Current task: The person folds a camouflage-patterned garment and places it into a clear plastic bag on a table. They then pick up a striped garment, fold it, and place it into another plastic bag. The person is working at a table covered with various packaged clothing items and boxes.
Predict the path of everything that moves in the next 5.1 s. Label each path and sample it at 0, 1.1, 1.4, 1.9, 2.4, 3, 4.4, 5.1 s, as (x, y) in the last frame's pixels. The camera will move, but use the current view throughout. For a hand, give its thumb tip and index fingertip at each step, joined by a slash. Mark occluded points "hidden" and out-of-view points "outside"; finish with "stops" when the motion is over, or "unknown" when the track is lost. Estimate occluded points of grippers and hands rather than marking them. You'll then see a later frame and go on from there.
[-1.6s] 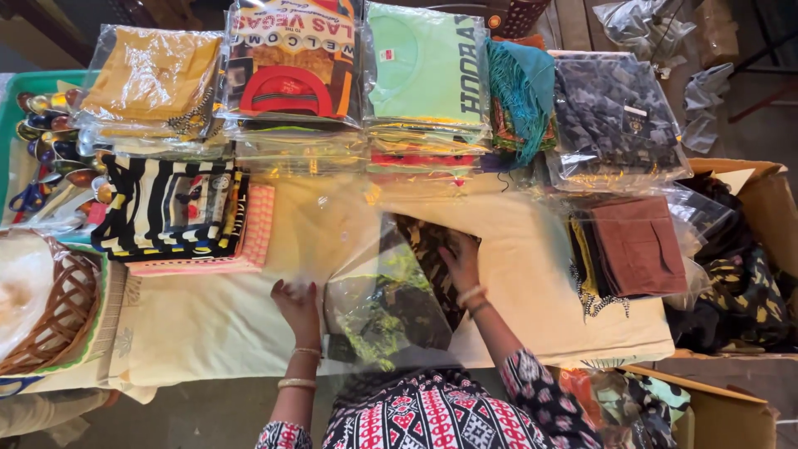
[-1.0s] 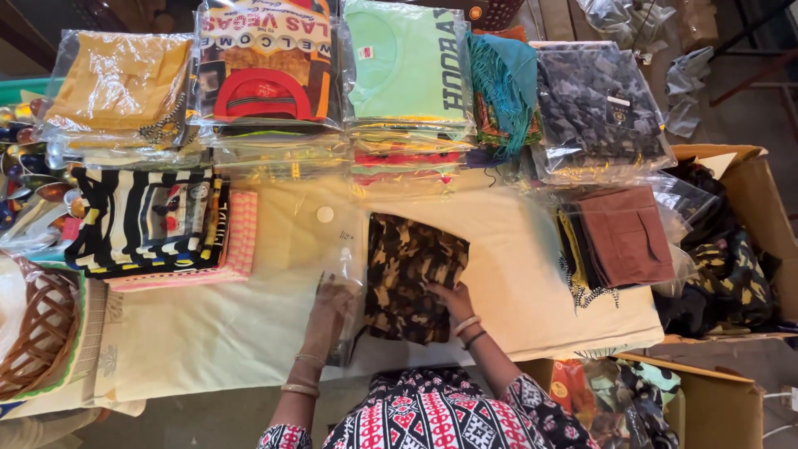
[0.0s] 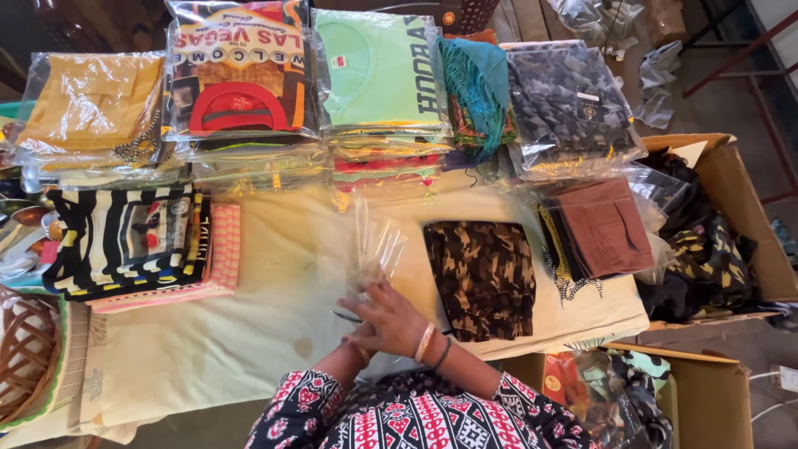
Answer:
brown camouflage garment: (483, 279) (483, 279) (483, 279) (483, 279) (483, 279) (486, 276) (481, 267) (423, 307)
large clear plastic bag: (372, 268) (363, 244) (353, 251) (330, 274) (338, 272) (343, 282) (332, 289) (349, 280)
black hang tag with string: hidden (410, 334) (410, 334) (400, 338) (416, 338) (478, 344) (478, 344) hidden
left hand: (372, 296)/(364, 284) (331, 328)/(357, 304) (341, 310)/(344, 306) (376, 234)/(379, 213) (399, 312)/(383, 285) (414, 330)/(407, 299) (395, 316)/(392, 308) (408, 313)/(405, 293)
right hand: (355, 331)/(347, 300) (460, 311)/(463, 275) (454, 302)/(458, 295) (404, 323)/(396, 322) (434, 327)/(428, 322) (505, 269)/(521, 258) (495, 289)/(492, 266) (440, 328)/(430, 302)

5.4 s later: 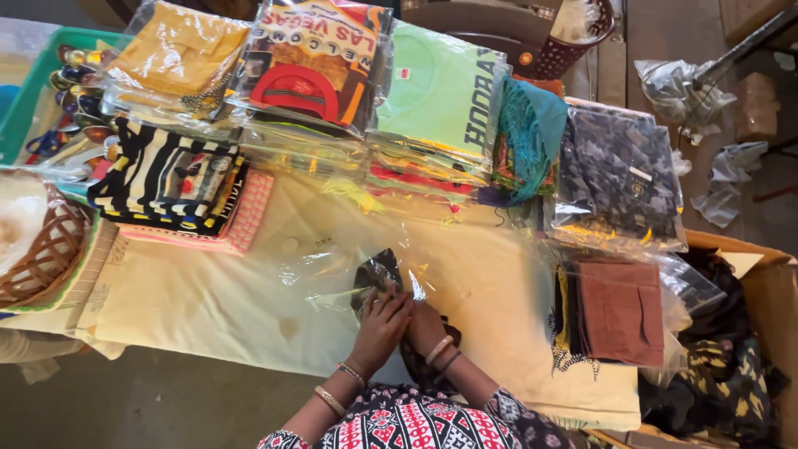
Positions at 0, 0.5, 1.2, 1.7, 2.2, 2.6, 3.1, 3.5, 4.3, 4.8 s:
brown camouflage garment: (384, 282) (359, 263) (371, 267) (373, 267) (358, 263) (330, 239) (336, 246) stops
large clear plastic bag: (355, 268) (347, 258) (352, 260) (351, 262) (350, 260) (340, 249) (346, 258) (355, 257) stops
black hang tag with string: hidden hidden hidden hidden hidden hidden hidden (396, 327) (362, 292) (367, 298)
left hand: (407, 320)/(411, 301) (406, 323)/(411, 301) (404, 334)/(410, 315) (404, 334)/(409, 317) (409, 342)/(412, 333) (406, 336)/(409, 318) (407, 340)/(414, 322) (383, 325)/(377, 295) (392, 354)/(403, 335) (395, 356)/(405, 338)
right hand: (400, 315)/(400, 302) (356, 279)/(355, 244) (341, 305)/(328, 273) (351, 285)/(349, 268) (386, 295)/(365, 274) (343, 269)/(338, 243) (362, 282)/(358, 255) (402, 344)/(411, 316) (378, 274)/(370, 256) (387, 315)/(392, 290)

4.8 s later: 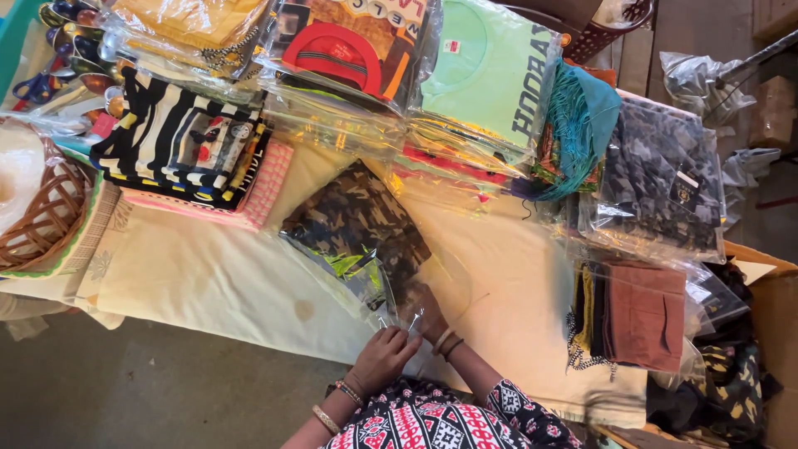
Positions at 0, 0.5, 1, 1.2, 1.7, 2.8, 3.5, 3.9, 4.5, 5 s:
brown camouflage garment: (357, 233) (357, 233) (357, 233) (357, 233) (357, 233) (381, 264) (382, 263) (376, 266) (376, 249) (373, 264)
large clear plastic bag: (369, 249) (366, 248) (365, 248) (368, 248) (367, 246) (388, 279) (390, 278) (384, 279) (382, 259) (382, 275)
black hang tag with string: (378, 289) (371, 283) (380, 272) (391, 260) (391, 260) (408, 295) (405, 299) (401, 298) (395, 276) (399, 303)
left hand: (406, 355)/(418, 337) (404, 355)/(417, 338) (404, 359)/(415, 342) (400, 360)/(413, 344) (359, 319)/(340, 314) (363, 342)/(364, 342) (368, 357)/(371, 350) (361, 359)/(363, 351) (330, 324)/(337, 319) (353, 352)/(346, 355)
right hand: (395, 307)/(402, 282) (378, 281)/(376, 263) (383, 288)/(385, 255) (429, 309)/(438, 278) (457, 257)/(470, 243) (462, 308)/(463, 302) (469, 314)/(462, 307) (458, 310)/(454, 300) (453, 284)/(447, 281) (459, 294)/(458, 291)

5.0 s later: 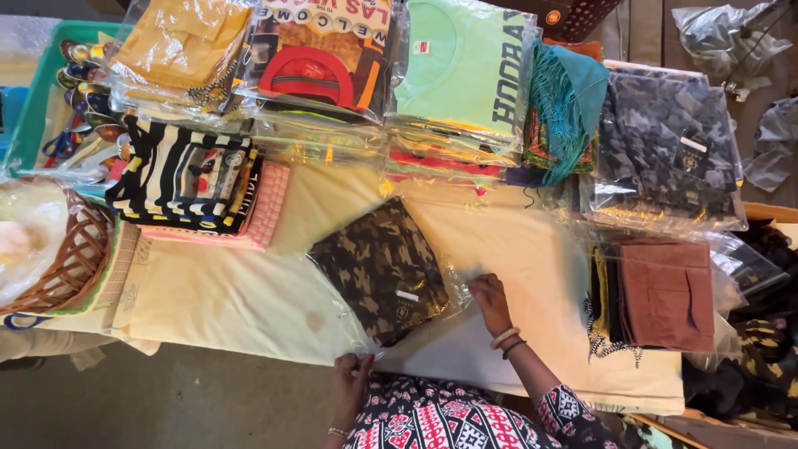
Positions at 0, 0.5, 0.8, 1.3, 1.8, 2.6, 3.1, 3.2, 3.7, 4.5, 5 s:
left hand: (370, 358)/(364, 362) (360, 359)/(352, 352) (384, 299)/(366, 271) (364, 257)/(352, 241) (386, 266)/(365, 232) (394, 269)/(373, 231) (397, 271)/(376, 234) (397, 271)/(376, 233) (399, 270)/(397, 236) stops
right hand: (469, 292)/(467, 288) (451, 287)/(453, 273) (390, 306)/(390, 269) (397, 279)/(398, 250) (382, 247)/(375, 214) (407, 283)/(410, 246) (392, 313)/(397, 274) (392, 311)/(397, 271) (389, 327)/(397, 289) (476, 301)/(484, 292) (408, 309)/(430, 269)

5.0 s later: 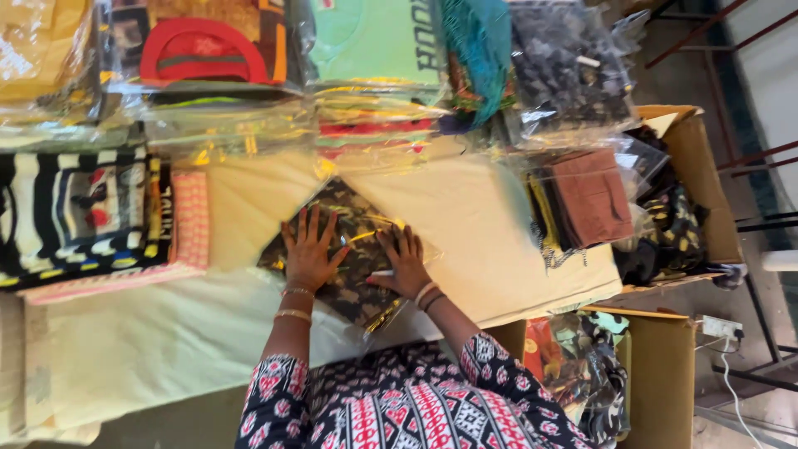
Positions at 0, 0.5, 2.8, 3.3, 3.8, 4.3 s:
brown camouflage garment: (342, 253) (342, 253) (493, 144) (555, 31) (579, 26) (579, 26)
large clear plastic bag: (349, 258) (349, 258) (478, 152) (547, 39) (580, 33) (580, 33)
black hang tag with string: (379, 283) (379, 283) (541, 211) (574, 59) (600, 54) (600, 54)
left hand: (349, 249)/(334, 212) (347, 248)/(333, 211) (410, 191)/(402, 164) (467, 59)/(455, 42) (455, 84)/(440, 55) (372, 171)/(367, 155)
right hand: (368, 279)/(379, 233) (391, 295)/(405, 245) (509, 187)/(522, 183) (566, 53)/(587, 45) (587, 93)/(599, 84) (614, 229)/(617, 227)

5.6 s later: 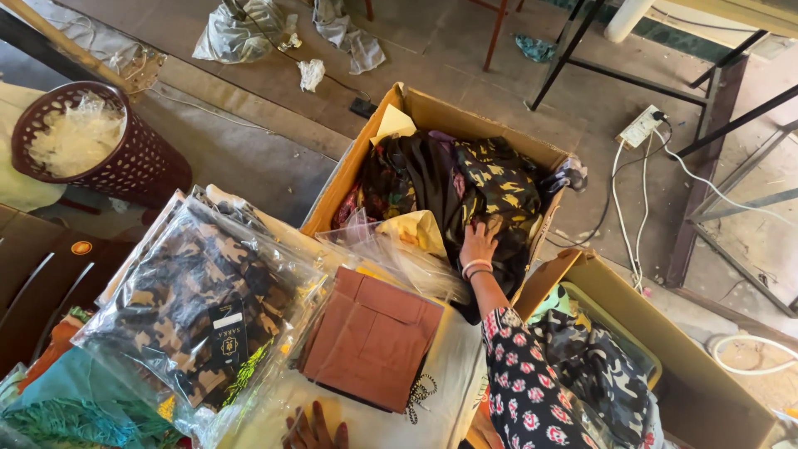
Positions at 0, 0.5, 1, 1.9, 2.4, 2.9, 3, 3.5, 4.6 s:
small clear plastic bag: (399, 256) (399, 256) (388, 249) (506, 211) (423, 392) outside outside outside outside
left hand: (344, 420)/(315, 401) (340, 418)/(312, 400) (344, 408)/(314, 391) (338, 402)/(310, 386) (339, 421)/(320, 398) outside outside outside outside
right hand: (461, 238)/(462, 229) (416, 248)/(417, 236) (411, 259)/(413, 239) (568, 209)/(521, 187) (437, 350)/(433, 335) (342, 440)/(346, 441) outside outside outside

